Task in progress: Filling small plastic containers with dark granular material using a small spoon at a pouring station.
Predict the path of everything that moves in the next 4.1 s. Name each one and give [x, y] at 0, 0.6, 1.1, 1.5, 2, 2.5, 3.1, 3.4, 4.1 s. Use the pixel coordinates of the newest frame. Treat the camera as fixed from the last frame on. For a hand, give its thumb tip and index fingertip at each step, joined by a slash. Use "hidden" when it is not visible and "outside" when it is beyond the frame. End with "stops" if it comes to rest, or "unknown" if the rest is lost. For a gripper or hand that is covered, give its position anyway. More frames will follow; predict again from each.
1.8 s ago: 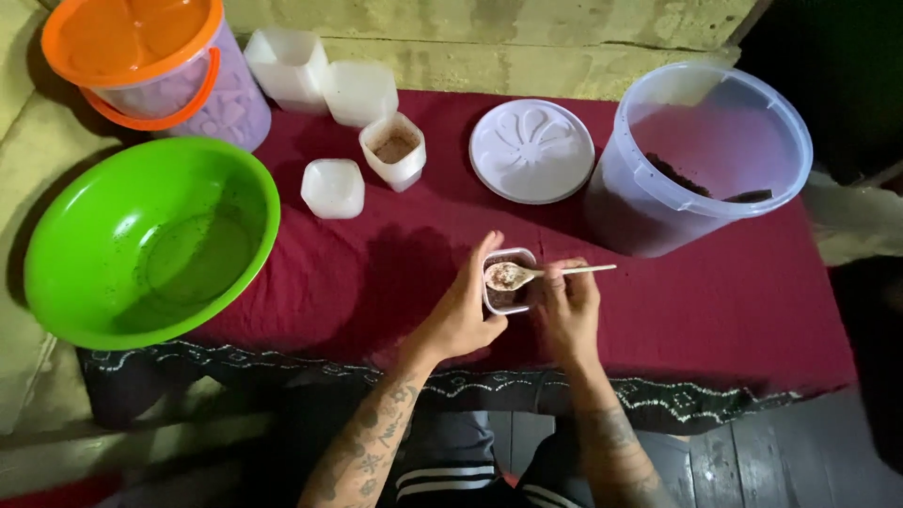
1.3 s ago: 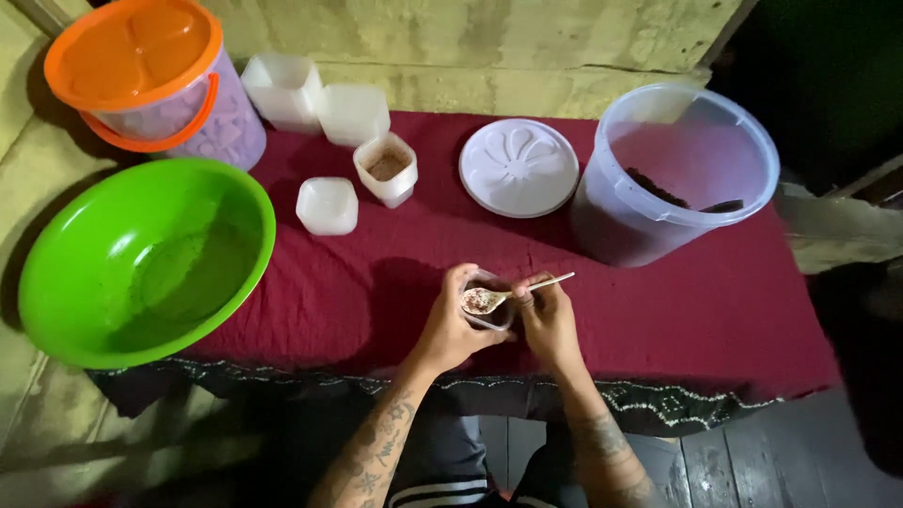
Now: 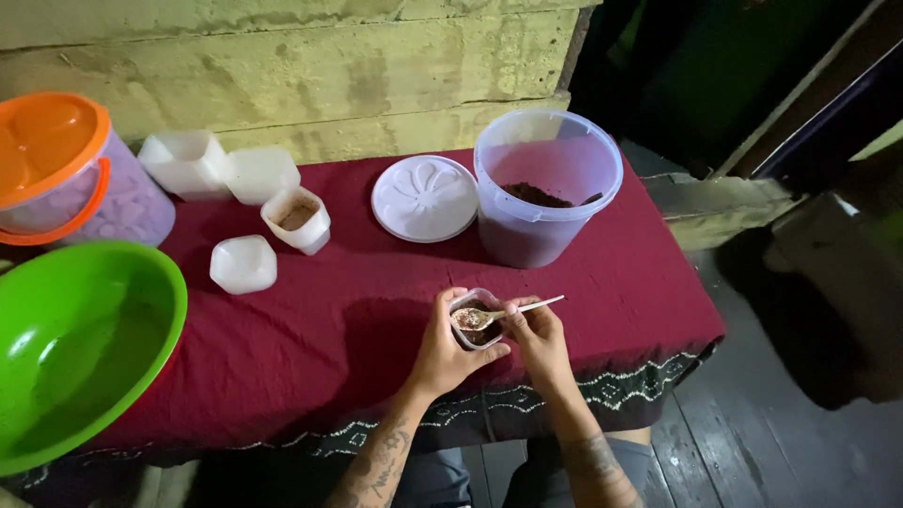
small clear square container with dark granules: [477, 319] [539, 283] [432, 315] [425, 315] [428, 317] [430, 316] [429, 326] [422, 325] [420, 321]
small white plastic spoon: [506, 312] [579, 286] [467, 301] [459, 307] [460, 310] [466, 311] [478, 312] [459, 320] [462, 318]
left hand: [512, 352]/[468, 293] [557, 326]/[544, 252] [443, 347]/[420, 282] [440, 359]/[413, 275] [432, 345]/[420, 281] [448, 351]/[414, 282] [447, 358]/[419, 294] [436, 355]/[404, 298] [420, 341]/[370, 255]
right hand: [509, 304]/[506, 305] [582, 281]/[580, 287] [463, 295]/[461, 297] [453, 301]/[455, 305] [459, 305]/[460, 306] [466, 306]/[465, 311] [475, 307]/[477, 312] [456, 312]/[459, 315] [459, 313]/[461, 316]

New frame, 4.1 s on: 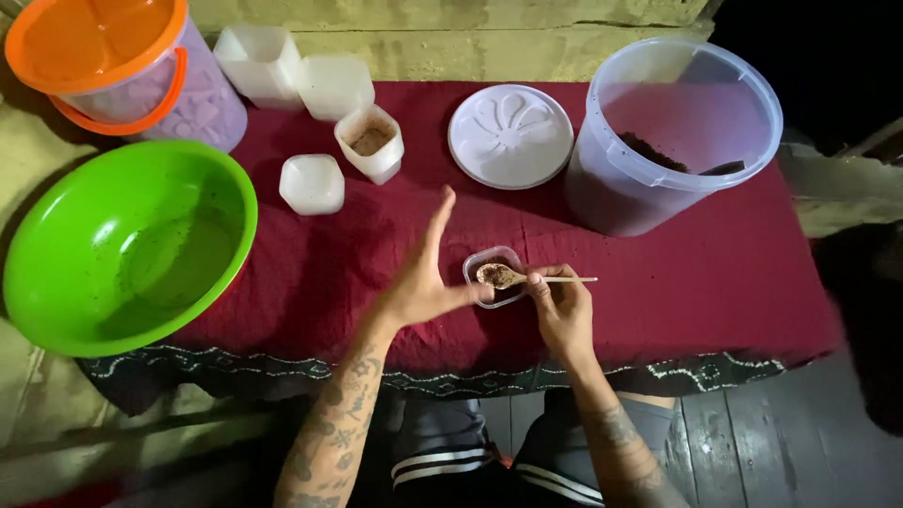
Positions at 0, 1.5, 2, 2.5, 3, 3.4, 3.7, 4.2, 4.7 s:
small clear square container with dark granules: [495, 278] [508, 279] [503, 283] [486, 285] [487, 282] [478, 295] [479, 268] [478, 263] [500, 310]
small white plastic spoon: [533, 278] [546, 275] [543, 297] [548, 295] [549, 297] [527, 306] [519, 296] [535, 290] [543, 316]
left hand: [494, 300]/[450, 195] [522, 306]/[507, 237] [498, 308]/[491, 252] [441, 251]/[502, 281] [462, 243]/[504, 272] [454, 311]/[477, 262] [458, 306]/[466, 227] [471, 301]/[480, 222] [502, 355]/[483, 276]
right hand: [531, 273]/[532, 275] [545, 269]/[542, 276] [548, 288]/[542, 296] [550, 292]/[546, 290] [552, 291]/[550, 291] [528, 298]/[528, 304] [514, 291]/[516, 296] [534, 289]/[532, 291] [547, 309]/[547, 319]

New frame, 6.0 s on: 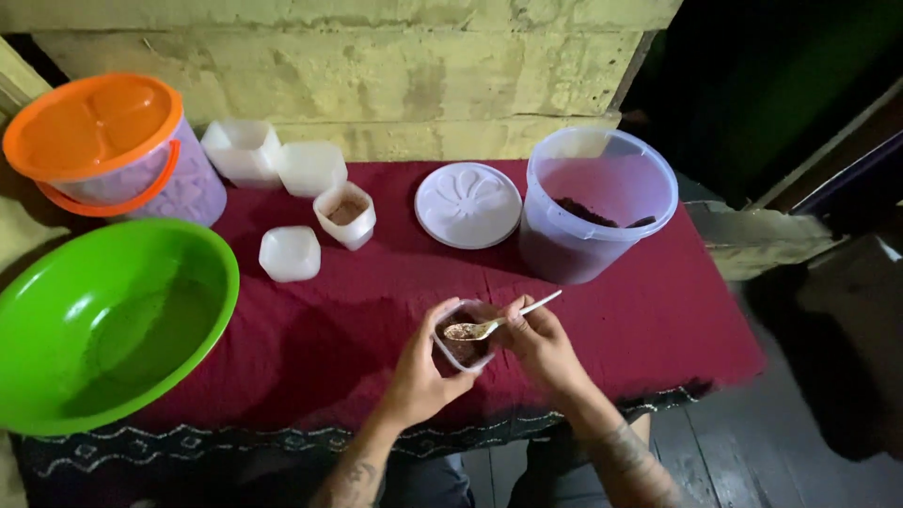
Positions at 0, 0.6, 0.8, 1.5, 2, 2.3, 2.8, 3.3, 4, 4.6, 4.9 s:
small clear square container with dark granules: [467, 337] [462, 350] [454, 343] [452, 352] [462, 356] [454, 355] [446, 334] [447, 326] [446, 336] [441, 330] [439, 327]
small white plastic spoon: [502, 320] [499, 353] [504, 342] [490, 352] [501, 347] [492, 354] [478, 321] [477, 321] [478, 320] [448, 296] [464, 299]
left hand: [484, 367]/[458, 302] [485, 372]/[449, 316] [461, 384]/[444, 304] [462, 373]/[449, 319] [476, 394]/[455, 324] [450, 393]/[452, 311] [455, 361]/[432, 305] [444, 362]/[436, 281] [429, 345]/[462, 292] [449, 356]/[419, 290] [438, 360]/[416, 282]
right hand: [510, 311]/[508, 322] [501, 349]/[498, 355] [514, 336]/[504, 344] [494, 343]/[494, 352] [505, 341]/[509, 348] [501, 343]/[486, 350] [474, 316]/[478, 319] [471, 319]/[477, 320] [467, 319]/[475, 320] [437, 300]/[447, 304] [451, 304]/[459, 304]

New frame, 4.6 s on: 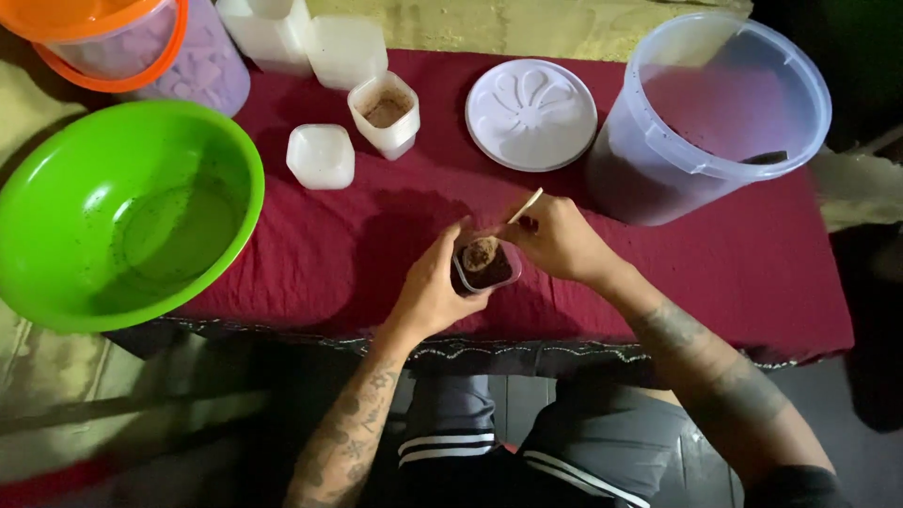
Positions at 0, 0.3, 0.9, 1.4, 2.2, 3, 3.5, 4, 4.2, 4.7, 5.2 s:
small clear square container with dark granules: [487, 264] [487, 261] [488, 259] [486, 259] [486, 260] [487, 261] [505, 255] [504, 254] [500, 252] [502, 253] [579, 168]
small white plastic spoon: [502, 227] [517, 231] [522, 250] [521, 249] [524, 260] [530, 271] [538, 263] [531, 266] [527, 264] [614, 243] [699, 127]
left hand: [493, 293]/[466, 215] [482, 296]/[465, 206] [477, 305]/[466, 227] [489, 295]/[463, 227] [489, 297]/[455, 226] [478, 300]/[460, 221] [512, 292]/[482, 213] [480, 296]/[486, 225] [492, 280]/[483, 224] [531, 277]/[489, 223] [612, 206]/[562, 126]
right hand: [489, 230]/[500, 236] [502, 235]/[511, 235] [519, 252]/[515, 250] [514, 250]/[518, 250] [509, 259]/[512, 258] [518, 268]/[522, 269] [526, 259]/[530, 258] [520, 271]/[522, 263] [526, 267]/[516, 264] [609, 245]/[605, 249] [688, 128]/[677, 131]

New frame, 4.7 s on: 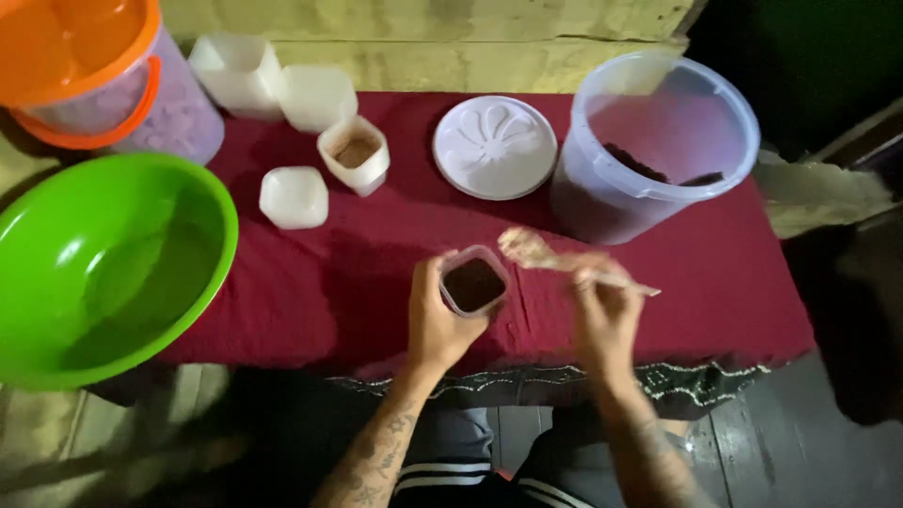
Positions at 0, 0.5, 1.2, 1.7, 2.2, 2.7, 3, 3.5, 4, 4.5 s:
small clear square container with dark granules: [473, 282] [535, 200] [549, 218] [478, 284] [458, 285] [458, 285] [462, 280] [458, 284] [467, 272] [464, 267]
small white plastic spoon: [576, 267] [645, 154] [740, 118] [539, 269] [498, 292] [488, 286] [493, 283] [489, 284] [492, 270] [498, 275]
left hand: [503, 303]/[458, 254] [569, 233]/[517, 162] [573, 252]/[532, 190] [480, 320]/[468, 251] [454, 314]/[437, 251] [448, 321]/[432, 250] [454, 317]/[429, 249] [459, 322]/[439, 253] [476, 308]/[460, 229] [477, 298]/[446, 228]
right hand: [572, 269]/[568, 273] [635, 156]/[627, 158] [738, 110]/[717, 112] [546, 277]/[540, 282] [495, 288]/[494, 288] [481, 285]/[478, 288] [489, 282]/[486, 283] [483, 283]/[480, 281] [485, 269]/[482, 267] [503, 274]/[495, 274]

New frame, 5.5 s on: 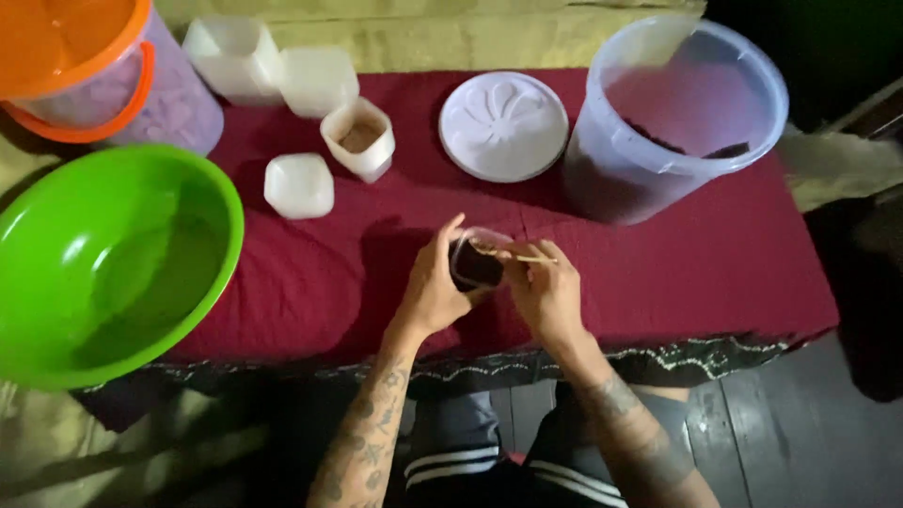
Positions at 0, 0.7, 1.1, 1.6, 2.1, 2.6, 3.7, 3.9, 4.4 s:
left hand: [482, 295]/[460, 217] [485, 299]/[466, 217] [484, 293]/[462, 218] [479, 292]/[473, 228] [476, 295]/[466, 226] [477, 293]/[462, 226] [492, 297]/[472, 228] stops
right hand: [503, 256]/[505, 251] [505, 258]/[501, 256] [510, 258]/[508, 260] [512, 255]/[511, 257] [493, 257]/[491, 258] [498, 266]/[495, 268] [511, 257]/[513, 258] [505, 256]/[506, 258] [505, 259]/[503, 260]

